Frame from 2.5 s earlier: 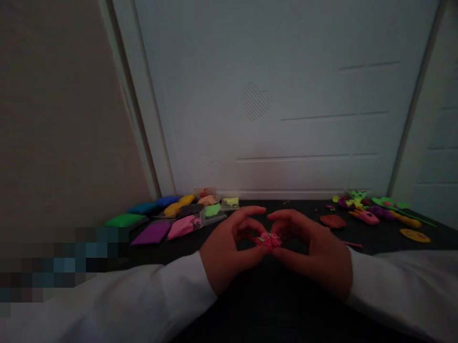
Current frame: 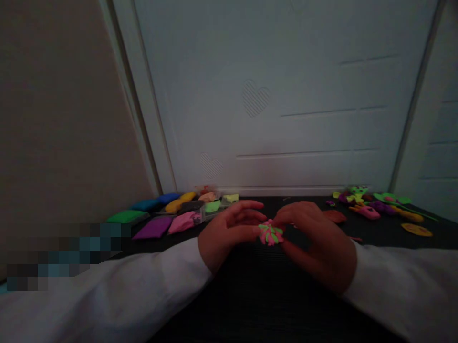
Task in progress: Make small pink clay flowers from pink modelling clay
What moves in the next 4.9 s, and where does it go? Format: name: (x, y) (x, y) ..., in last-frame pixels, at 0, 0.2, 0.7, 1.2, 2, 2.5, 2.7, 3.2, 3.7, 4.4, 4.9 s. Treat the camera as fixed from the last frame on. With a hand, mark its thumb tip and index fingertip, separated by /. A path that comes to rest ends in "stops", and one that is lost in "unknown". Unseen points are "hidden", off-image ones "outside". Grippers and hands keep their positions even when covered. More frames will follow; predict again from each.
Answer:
pink clay flower cluster with green leaves: (270, 233) (270, 231) (270, 231) (271, 233) (270, 232) (268, 224) (266, 224) (262, 228) (263, 227) (267, 230) (267, 232)
left hand: (264, 236)/(264, 210) (263, 237)/(265, 220) (264, 241)/(267, 225) (264, 244)/(266, 232) (263, 242)/(268, 229) (266, 238)/(257, 202) (268, 237)/(261, 204) (265, 235)/(259, 203) (264, 238)/(261, 204) (268, 240)/(263, 207) (269, 240)/(264, 209)
right hand: (285, 239)/(272, 229) (284, 238)/(273, 227) (284, 238)/(273, 226) (283, 241)/(273, 228) (279, 239)/(272, 228) (271, 229)/(271, 226) (270, 231)/(270, 229) (273, 219)/(271, 231) (271, 224)/(269, 231) (267, 234)/(267, 230) (266, 237)/(268, 233)

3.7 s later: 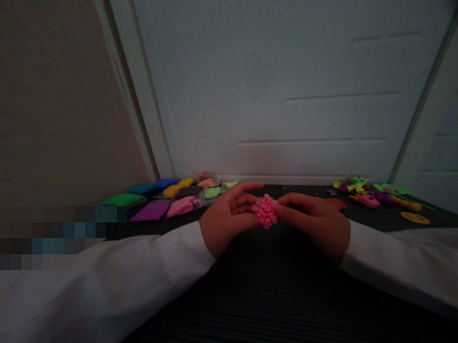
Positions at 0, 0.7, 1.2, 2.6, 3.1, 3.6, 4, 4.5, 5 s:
right hand: (273, 207)/(271, 214) (270, 216)/(269, 213) (268, 219)/(270, 216) (268, 227)/(269, 224) (269, 228)/(269, 223) (270, 214)/(269, 215) (273, 214)/(271, 216) (273, 213)/(272, 219) (270, 215)/(271, 219)

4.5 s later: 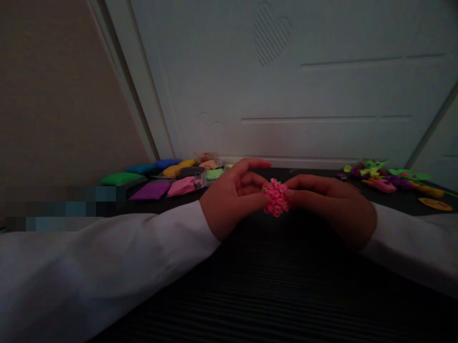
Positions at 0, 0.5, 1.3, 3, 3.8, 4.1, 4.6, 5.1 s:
pink clay flower cluster with green leaves: (276, 197) (278, 198) (278, 191) (312, 219) (274, 180) (270, 180) (280, 189) (285, 195)
left hand: (276, 199)/(272, 166) (275, 196)/(273, 165) (273, 197)/(268, 166) (300, 238)/(333, 194) (276, 187)/(265, 159) (269, 179)/(267, 163) (282, 199)/(275, 164) (287, 214)/(281, 160)
right hand: (284, 193)/(281, 200) (280, 196)/(281, 200) (291, 172)/(285, 185) (293, 179)/(290, 183) (286, 197)/(283, 196) (285, 193)/(284, 195) (282, 202)/(279, 203) (284, 205)/(276, 199)

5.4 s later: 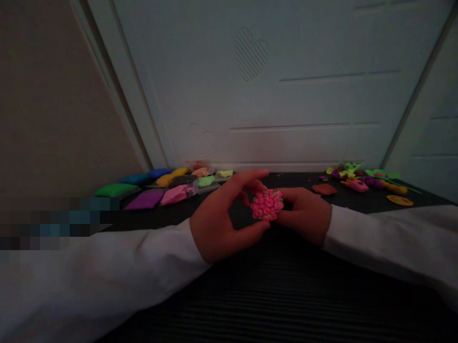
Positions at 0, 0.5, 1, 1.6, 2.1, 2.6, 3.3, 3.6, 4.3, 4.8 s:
pink clay flower cluster with green leaves: (267, 205) (271, 209) (271, 210) (266, 212) (260, 206) (265, 206) (267, 208) (268, 219) (268, 214) (268, 209)
left hand: (264, 224)/(266, 173) (266, 229)/(272, 178) (268, 230)/(275, 179) (263, 227)/(272, 177) (258, 223)/(269, 179) (260, 218)/(264, 172) (263, 214)/(261, 171) (247, 201)/(251, 167) (254, 211)/(256, 182) (258, 212)/(256, 180)
right hand: (266, 215)/(258, 213) (267, 214)/(266, 224) (268, 216)/(263, 223) (272, 205)/(264, 206) (262, 210)/(261, 189) (264, 212)/(261, 188) (266, 211)/(262, 190) (268, 212)/(264, 195) (268, 219)/(260, 198) (266, 213)/(260, 191)

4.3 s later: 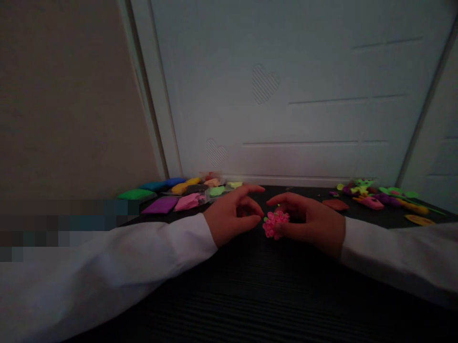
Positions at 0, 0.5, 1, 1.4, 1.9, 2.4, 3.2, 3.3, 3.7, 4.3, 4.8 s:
pink clay flower cluster with green leaves: (276, 224) (275, 218) (274, 219) (275, 219) (273, 214) (273, 212) (273, 218) (273, 219) (273, 219) (274, 212) (272, 212)
left hand: (261, 219)/(264, 192) (266, 220)/(264, 190) (265, 220)/(265, 190) (262, 217)/(265, 189) (264, 225)/(266, 190) (264, 215)/(264, 189) (264, 220)/(267, 194) (263, 222)/(268, 195) (265, 223)/(268, 195) (264, 218)/(263, 190) (271, 221)/(267, 192)
right hand: (275, 229)/(268, 208) (273, 223)/(268, 201) (273, 225)/(267, 202) (273, 221)/(270, 198) (274, 219)/(271, 195) (274, 217)/(272, 195) (273, 224)/(269, 198) (274, 225)/(269, 199) (274, 226)/(269, 200) (274, 217)/(272, 197) (271, 219)/(269, 198)

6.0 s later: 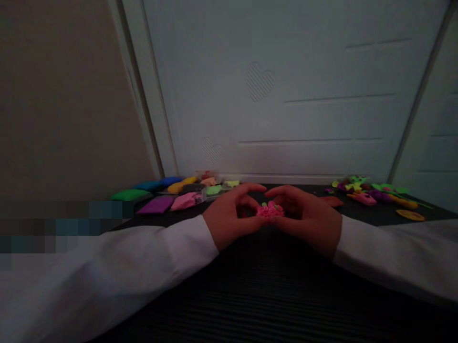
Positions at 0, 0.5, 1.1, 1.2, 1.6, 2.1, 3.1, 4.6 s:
pink clay flower cluster with green leaves: (270, 212) (270, 212) (271, 213) (271, 214) (270, 215) (269, 220) (269, 226) (269, 226)
bag of pink clay: (187, 201) (187, 201) (187, 201) (187, 201) (187, 201) (187, 201) (187, 201) (253, 190)
left hand: (270, 221)/(267, 192) (268, 221)/(267, 192) (268, 221)/(267, 192) (268, 222)/(267, 191) (267, 222)/(267, 192) (260, 209)/(259, 186) (186, 196)/(191, 186) (248, 195)/(257, 181)
right hand: (267, 220)/(265, 198) (267, 221)/(265, 198) (269, 221)/(266, 198) (270, 221)/(266, 199) (270, 222)/(265, 201) (271, 221)/(268, 200) (275, 219)/(272, 205) (266, 192)/(268, 197)

